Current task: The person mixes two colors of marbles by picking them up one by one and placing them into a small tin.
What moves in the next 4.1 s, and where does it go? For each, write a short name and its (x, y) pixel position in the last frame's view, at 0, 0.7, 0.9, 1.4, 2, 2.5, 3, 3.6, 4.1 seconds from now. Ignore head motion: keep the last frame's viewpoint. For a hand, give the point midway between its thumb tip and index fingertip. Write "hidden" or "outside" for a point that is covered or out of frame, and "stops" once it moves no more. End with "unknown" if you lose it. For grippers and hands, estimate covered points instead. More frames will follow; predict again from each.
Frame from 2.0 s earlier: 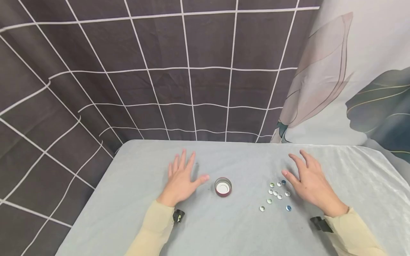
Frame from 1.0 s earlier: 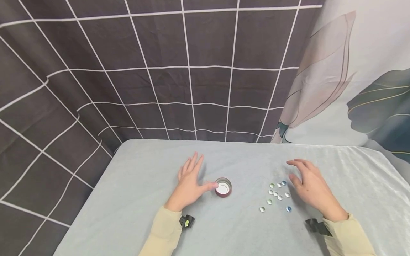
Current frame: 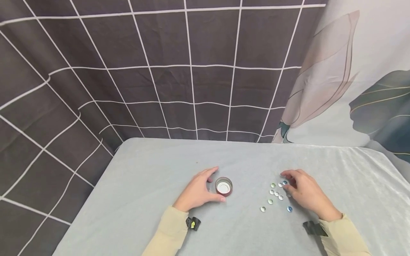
blue glass marble: (285, 183) (285, 183) (285, 183) (285, 183) (285, 182) (284, 181) (281, 179) (274, 173) (264, 173)
right hand: (287, 182) (288, 185) (288, 185) (290, 185) (289, 185) (287, 184) (284, 183) (276, 175) (266, 175)

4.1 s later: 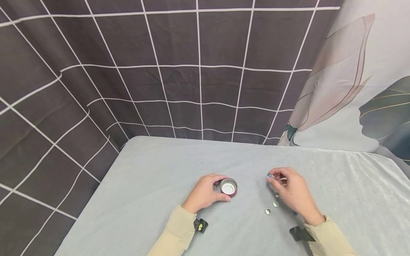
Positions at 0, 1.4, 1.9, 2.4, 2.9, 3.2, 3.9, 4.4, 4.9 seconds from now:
blue glass marble: (270, 176) (244, 178) (237, 181) (232, 181) (230, 184) (230, 185) (225, 190) stops
right hand: (272, 177) (246, 181) (238, 184) (234, 184) (232, 187) (232, 188) (233, 183) (242, 179) (257, 178)

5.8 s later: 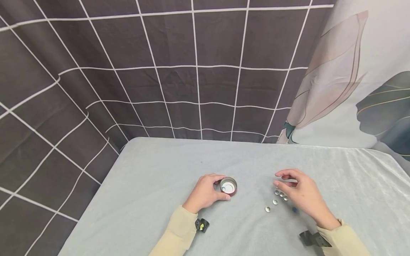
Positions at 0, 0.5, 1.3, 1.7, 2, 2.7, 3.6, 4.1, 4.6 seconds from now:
right hand: (278, 180) (290, 183) (299, 191) (298, 193) stops

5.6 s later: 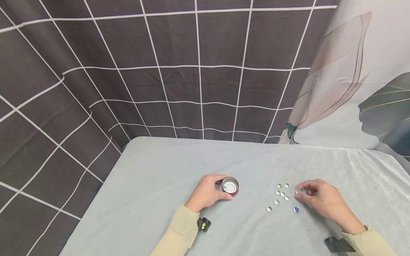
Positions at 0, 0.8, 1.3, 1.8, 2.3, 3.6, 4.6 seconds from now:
clear glass marble: (298, 191) (295, 189) (292, 186) (289, 185) (286, 183) (274, 179) (265, 178)
right hand: (300, 194) (298, 192) (295, 189) (293, 188) (288, 186) (277, 182) (266, 181)

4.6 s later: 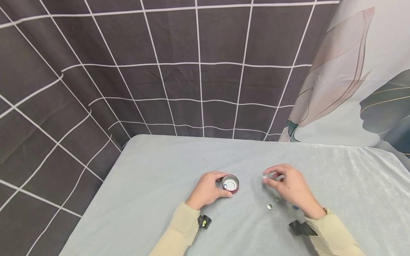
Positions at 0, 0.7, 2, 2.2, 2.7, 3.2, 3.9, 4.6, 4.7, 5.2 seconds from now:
clear glass marble: (265, 176) (259, 177) (246, 180) (243, 180) (240, 180) (238, 181) (234, 183) stops
right hand: (267, 178) (261, 179) (248, 181) (246, 182) (242, 183) (240, 183) (236, 185) stops

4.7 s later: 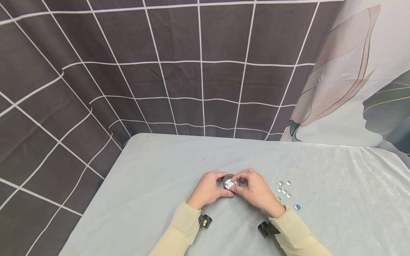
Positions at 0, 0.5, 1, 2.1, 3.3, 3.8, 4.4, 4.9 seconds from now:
right hand: (235, 186) (236, 185) (237, 185) (243, 184) (255, 185) (261, 184) (270, 187) (278, 189)

